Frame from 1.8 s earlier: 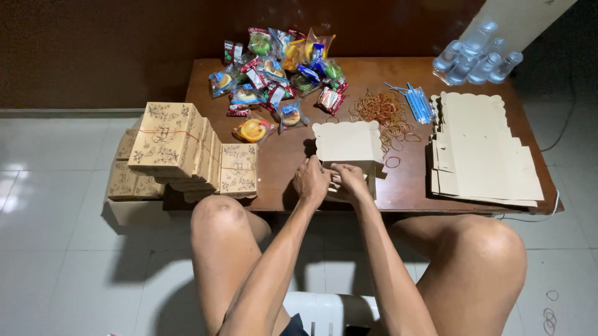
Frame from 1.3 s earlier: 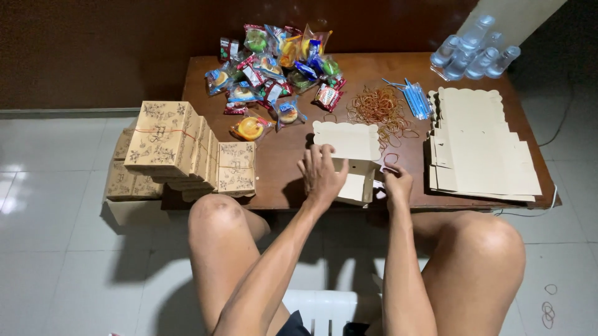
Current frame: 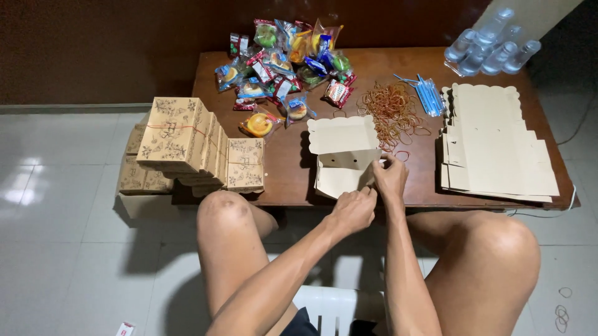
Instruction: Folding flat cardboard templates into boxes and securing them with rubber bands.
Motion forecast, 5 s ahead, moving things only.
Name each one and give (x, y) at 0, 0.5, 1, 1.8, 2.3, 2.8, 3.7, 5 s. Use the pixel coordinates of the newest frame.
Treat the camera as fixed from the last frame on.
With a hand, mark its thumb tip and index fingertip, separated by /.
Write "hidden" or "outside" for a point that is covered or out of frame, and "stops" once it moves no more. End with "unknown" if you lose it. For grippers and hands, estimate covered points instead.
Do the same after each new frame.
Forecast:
cardboard box with scalloped lid: (345, 157) (344, 155) (333, 155) stops
left hand: (370, 210)/(369, 201) (362, 196)/(359, 198) (358, 164)/(355, 163) (355, 157)/(349, 164) (351, 165)/(352, 164) (351, 168)/(353, 167) stops
right hand: (374, 162)/(375, 158) (369, 167)/(374, 168) (356, 171)/(361, 168) (353, 169)/(356, 164) (356, 171)/(362, 165) (354, 171)/(361, 167) stops

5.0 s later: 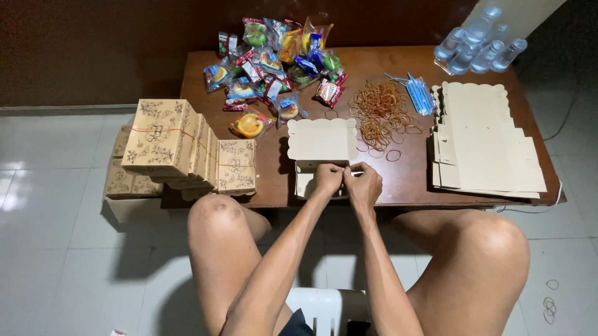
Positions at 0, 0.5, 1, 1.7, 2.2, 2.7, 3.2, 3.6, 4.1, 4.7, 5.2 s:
cardboard box with scalloped lid: (322, 159) (332, 158) (331, 158) (345, 159) (342, 157) (331, 153) (331, 151) (330, 150) (330, 151) (333, 152) (337, 155)
left hand: (341, 170)/(343, 169) (347, 134)/(339, 136) (304, 130)/(291, 126) (317, 137)/(320, 132) (330, 122)/(331, 120) (337, 116)/(336, 113) (336, 116)/(336, 113) (334, 115)/(334, 114) (333, 115)/(333, 113) (329, 118)/(331, 113) (334, 122)/(334, 116)
right hand: (348, 171)/(350, 171) (352, 163)/(379, 140) (355, 123)/(357, 103) (332, 120)/(324, 109) (341, 118)/(339, 110) (337, 120)/(344, 117) (334, 118)/(340, 114) (331, 119)/(338, 116) (332, 119)/(337, 114) (334, 118)/(335, 113) (336, 119)/(340, 115)

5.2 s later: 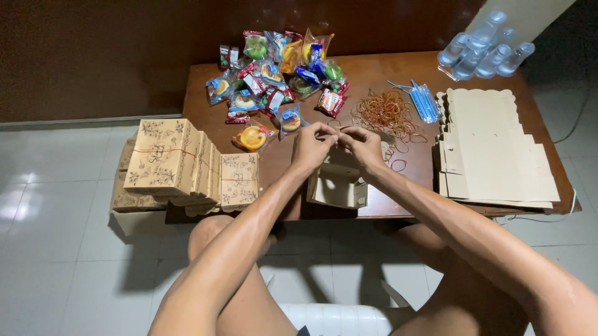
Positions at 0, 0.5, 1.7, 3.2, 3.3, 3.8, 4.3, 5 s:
cardboard box with scalloped lid: (340, 169) (341, 168) (337, 154) (329, 159) stops
left hand: (336, 137)/(335, 130) (337, 140)/(332, 125) (328, 137)/(325, 111) (338, 135)/(337, 128) stops
right hand: (338, 133)/(342, 129) (339, 133)/(338, 132) (365, 135)/(365, 123) (341, 133)/(346, 112) (341, 134)/(345, 113) (342, 134)/(345, 115) (345, 133)/(348, 114) (341, 134)/(343, 118)

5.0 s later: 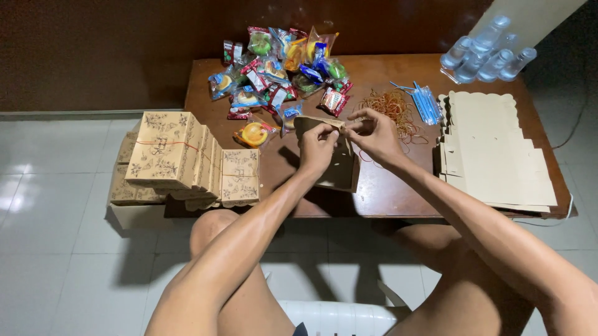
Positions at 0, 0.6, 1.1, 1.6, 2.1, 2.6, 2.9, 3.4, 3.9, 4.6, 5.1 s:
cardboard box with scalloped lid: (332, 156) (332, 156) (331, 161) (338, 159) (340, 148) (343, 157) (352, 155) (333, 169) (335, 165) stops
left hand: (336, 133)/(339, 129) (337, 134)/(342, 133) (342, 137)/(341, 136) (337, 134)/(333, 114) (323, 125)/(319, 129) (344, 133)/(319, 110) (354, 162)/(353, 140) (332, 160)/(330, 167) (330, 162)/(331, 168) (334, 162)/(335, 167) (342, 158)/(342, 160)
right hand: (344, 132)/(347, 117) (343, 138)/(343, 120) (344, 147)/(344, 130) (367, 135)/(363, 122) (368, 120)/(368, 126) (363, 132)/(364, 131) (370, 135)/(372, 137) (369, 144)/(376, 145) (376, 162)/(384, 156) (371, 160)/(380, 158) (389, 137)/(400, 133)

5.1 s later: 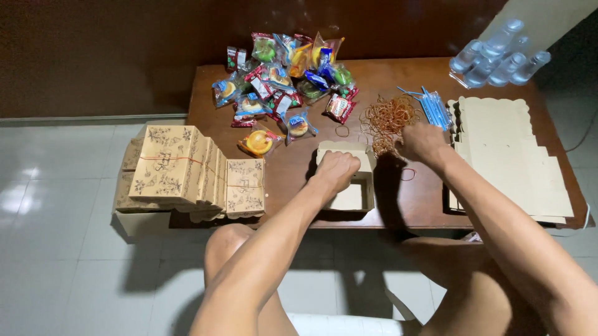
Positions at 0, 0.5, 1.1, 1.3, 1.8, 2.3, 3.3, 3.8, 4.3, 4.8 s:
cardboard box with scalloped lid: (346, 177) (352, 174) (375, 180) (375, 187) (383, 206) (359, 193) stops
clear sealed water cup: (503, 36) (503, 36) outside outside (573, 4) (369, 151) (349, 197) stops
left hand: (350, 169)/(350, 170) (374, 170)/(371, 169) (403, 223)/(405, 211) (397, 227)/(401, 209) (394, 190)/(382, 180) (386, 168)/(375, 137) (349, 204)/(353, 185) (353, 201)/(357, 192) (350, 203)/(352, 190) (367, 181)/(357, 174)
right hand: (399, 147)/(410, 142) (488, 61)/(507, 49) outside outside (542, 3)/outside (374, 134)/(369, 146) (380, 175)/(386, 175) (403, 173)/(410, 171) (429, 152)/(428, 147) (437, 146)/(433, 130)

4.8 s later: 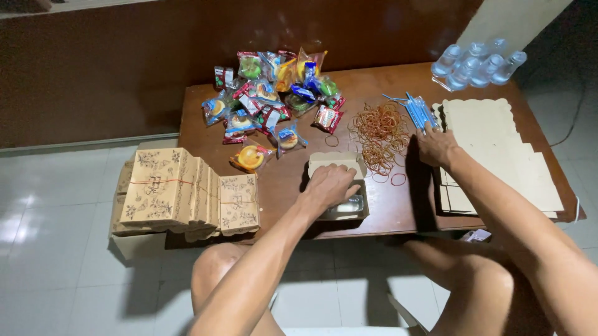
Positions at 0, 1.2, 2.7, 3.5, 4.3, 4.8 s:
plastic pack of blue straws: (420, 114) (409, 131) (347, 155) (343, 163) (337, 153) (335, 156)
single blue straw: hidden hidden hidden hidden (359, 145) (382, 127)
left hand: (356, 188)/(347, 182) (349, 174)/(340, 167) (360, 149)/(353, 157) (346, 161)/(339, 165) (331, 151)/(332, 149) (347, 157)/(339, 153)
right hand: (423, 148)/(418, 133) (424, 140)/(422, 137) (359, 157)/(362, 153) (350, 170)/(349, 165) (362, 156)/(362, 156) (377, 136)/(373, 139)

